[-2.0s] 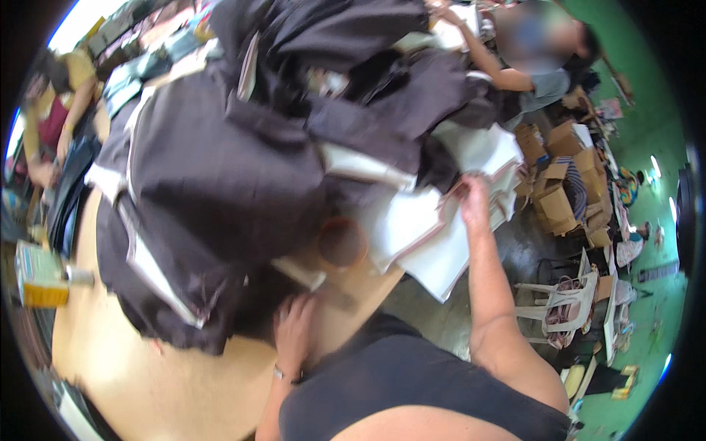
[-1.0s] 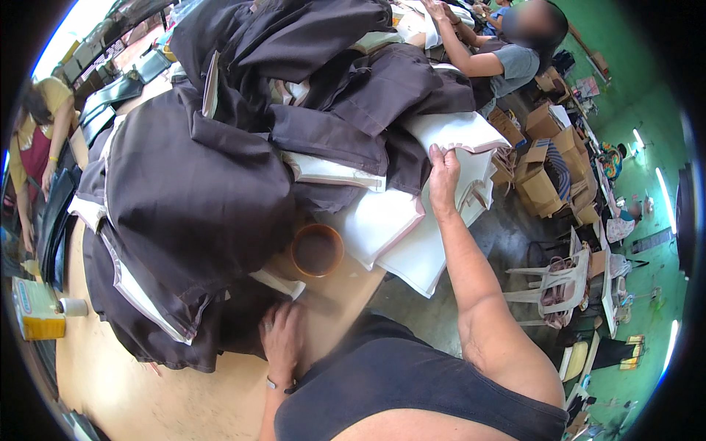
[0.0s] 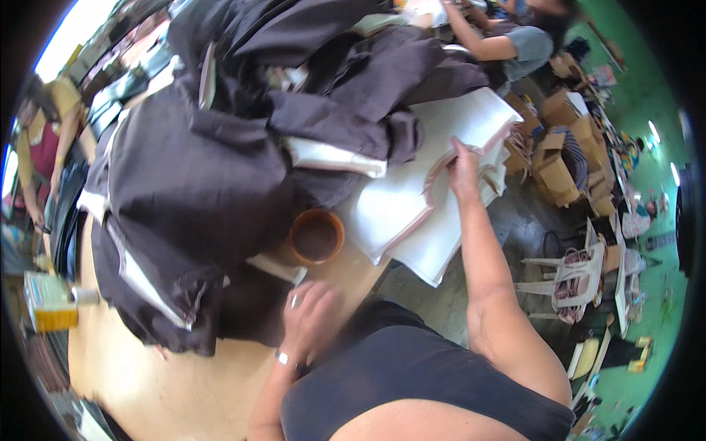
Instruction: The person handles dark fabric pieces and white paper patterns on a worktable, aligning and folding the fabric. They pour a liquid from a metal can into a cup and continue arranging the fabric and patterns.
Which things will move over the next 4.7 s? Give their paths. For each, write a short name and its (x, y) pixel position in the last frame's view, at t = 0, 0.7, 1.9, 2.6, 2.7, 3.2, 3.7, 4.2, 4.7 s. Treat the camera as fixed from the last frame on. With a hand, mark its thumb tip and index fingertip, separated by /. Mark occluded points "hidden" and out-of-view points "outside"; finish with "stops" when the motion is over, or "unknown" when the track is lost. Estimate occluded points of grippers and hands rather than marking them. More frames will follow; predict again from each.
brown ceramic cup: (317, 236) (317, 236) (300, 278) (205, 390) stops
pink toothbrush: (161, 353) (161, 353) (161, 353) (130, 323) (121, 326) (120, 332) (121, 332) (121, 330) (124, 337)
dark fabric piece with white facing: (193, 182) (193, 182) (193, 182) (193, 182) (193, 182) (198, 180) (209, 159) (214, 168) (194, 172)
stack of dark fabric linings: (154, 289) (154, 289) (154, 289) (154, 289) (154, 289) (156, 277) (163, 270) (168, 274) (169, 293)
left hand: (327, 301)/(337, 292) (310, 288)/(312, 278) (260, 352)/(250, 345) (144, 334)/(142, 327) (136, 340)/(134, 331) (138, 342)/(133, 335) (137, 340)/(133, 334) (135, 339)/(132, 334) (132, 352)/(124, 345)
right hand: (453, 138)/(451, 133) (352, 265)/(350, 257) (311, 290)/(270, 266) (197, 396)/(178, 367) (194, 357)/(188, 329) (214, 306)/(209, 273) (202, 286)/(194, 258) (217, 280)/(207, 258) (312, 263)/(305, 249)

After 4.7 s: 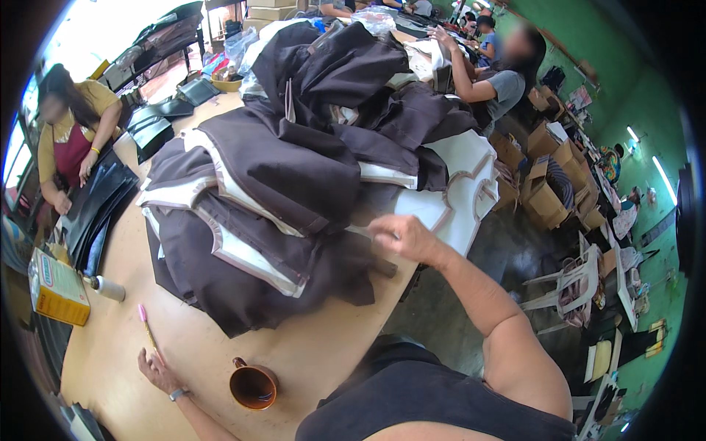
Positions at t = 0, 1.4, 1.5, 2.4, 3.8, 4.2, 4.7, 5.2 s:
green and silver ABC rubber cement can: hidden hidden hidden hidden (428, 8) (428, 8) (428, 8) (503, 86)
left hand: (151, 357)/(143, 350) (217, 410)/(195, 408) (217, 410)/(195, 408) (218, 404)/(194, 402) (211, 398)/(191, 397) (215, 408)/(196, 405) (216, 415)/(198, 411) (202, 405)/(190, 404)
right hand: (380, 237)/(373, 228) (399, 96)/(404, 87) (405, 91)/(409, 80) (420, 91)/(414, 86) (414, 67)/(411, 58) (446, 67)/(451, 58) (493, 92)/(499, 94) (486, 104)/(492, 100)

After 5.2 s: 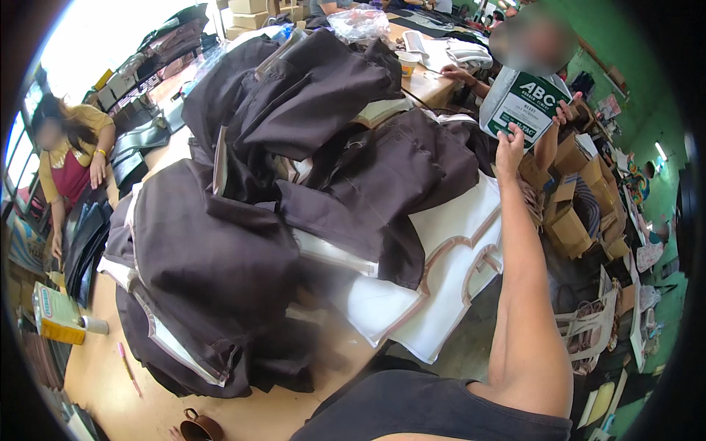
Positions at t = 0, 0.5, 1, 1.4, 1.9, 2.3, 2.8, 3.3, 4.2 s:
green and silver ABC rubber cement can: (524, 107) (516, 140) (486, 136) (450, 173) (449, 207) (347, 265) (237, 395) outside outside
round metal screw cap: hidden hidden (491, 98) (419, 159) (406, 169) (247, 292) (157, 435) (143, 433) hidden
left hand: (177, 429)/(168, 426) (112, 392)/(104, 381) (435, 209)/(413, 142) (428, 214)/(405, 163) (424, 255)/(393, 189) (273, 383)/(230, 282) outside/(147, 427) outside/(145, 420) outside/(247, 440)
right hand: (501, 131)/(509, 125) (554, 157)/(541, 149) (536, 130)/(510, 122) (499, 190)/(489, 171) (491, 255)/(510, 181) (397, 356)/(425, 199) outside/(168, 410) outside/(185, 436) outside/(158, 440)

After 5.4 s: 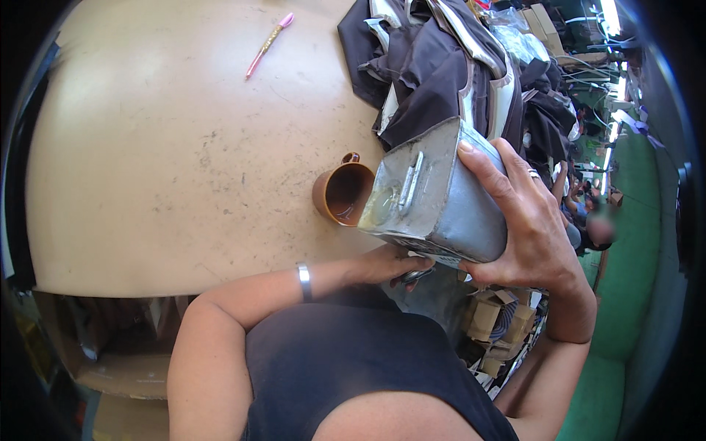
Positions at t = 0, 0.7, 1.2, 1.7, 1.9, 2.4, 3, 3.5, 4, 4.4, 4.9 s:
green and silver ABC rubber cement can: (438, 196) (443, 194) (448, 197) (451, 201) (452, 202) (453, 203) (453, 218) (445, 223) (448, 221) (449, 220) (452, 224)
round metal screw cap: (413, 276) (416, 276) (418, 278) (418, 278) (417, 278) (412, 277) (391, 239) (364, 191) (364, 197) (370, 190) (373, 187)
left hand: (435, 259)/(426, 271) (434, 261)/(425, 270) (438, 265)/(429, 277) (438, 265)/(429, 275) (437, 268)/(428, 276) (432, 266)/(427, 269) (388, 265)/(383, 264) (368, 217)/(384, 173) (351, 206)/(386, 183) (353, 204)/(385, 187) (357, 197)/(380, 177)
right hand: (482, 261)/(470, 148) (484, 261)/(475, 150) (487, 267)/(483, 156) (486, 269)/(491, 162) (486, 272)/(494, 166) (489, 271)/(501, 168) (479, 271)/(512, 177) (466, 275)/(506, 193) (467, 278)/(509, 200) stops

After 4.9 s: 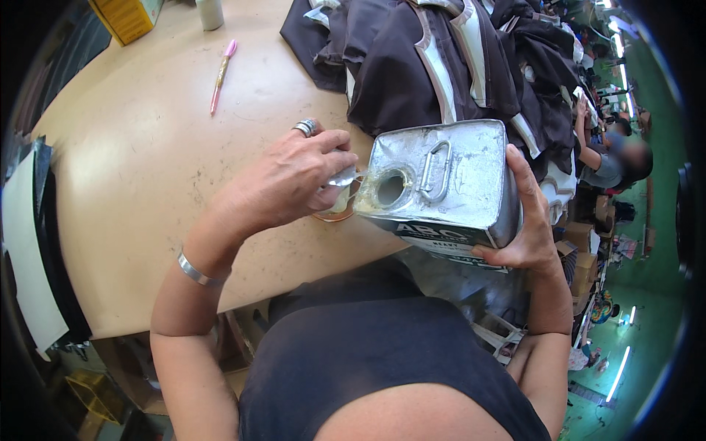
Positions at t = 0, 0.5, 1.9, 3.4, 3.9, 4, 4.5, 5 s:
green and silver ABC rubber cement can: (440, 192) (447, 203) (446, 175) (484, 41) (101, 100) (94, 108) (97, 77) (97, 66)
round metal screw cap: (343, 176) (279, 175) (420, 173) hidden hidden hidden hidden hidden
left hand: (329, 191)/(347, 164) (277, 186)/(289, 161) (403, 220)/(434, 159) unknown
right hand: (480, 250)/(503, 151) (486, 256)/(511, 162) (476, 248)/(522, 155) (528, 160)/(605, 15) (310, 128)/(288, 87) (322, 145)/(302, 116) (353, 149)/(348, 125) (333, 217)/(332, 162)

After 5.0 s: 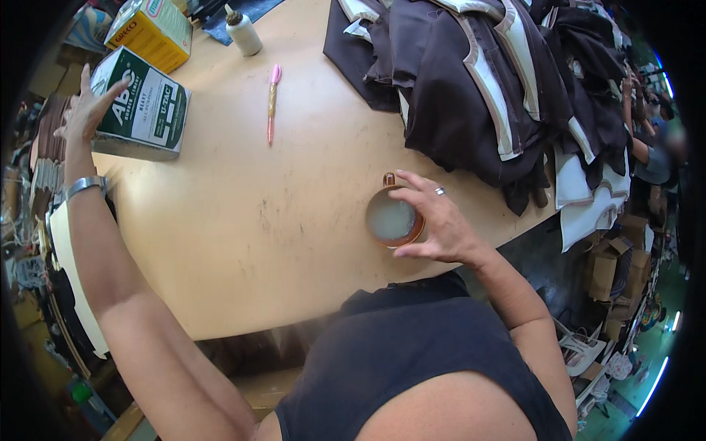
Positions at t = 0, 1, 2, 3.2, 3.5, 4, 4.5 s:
brown ceramic cup: (394, 217) (410, 218) (518, 203) (538, 193) stops
dark fabric piece with white facing: (546, 66) (546, 66) (546, 66) (546, 66) (547, 65) (575, 91) (474, 21)
left hand: (122, 89)/(85, 68) (372, 200)/(374, 200) (496, 185)/(478, 182) (502, 196)/(495, 196) (502, 135)/(497, 115) (570, 93)/(556, 69) outside
right hand: (397, 241)/(394, 190) (467, 210)/(470, 199) (533, 170)/(531, 154) (540, 104)/(549, 89) (542, 94)/(543, 70) (559, 133)/(561, 108) (554, 178)/(552, 174)

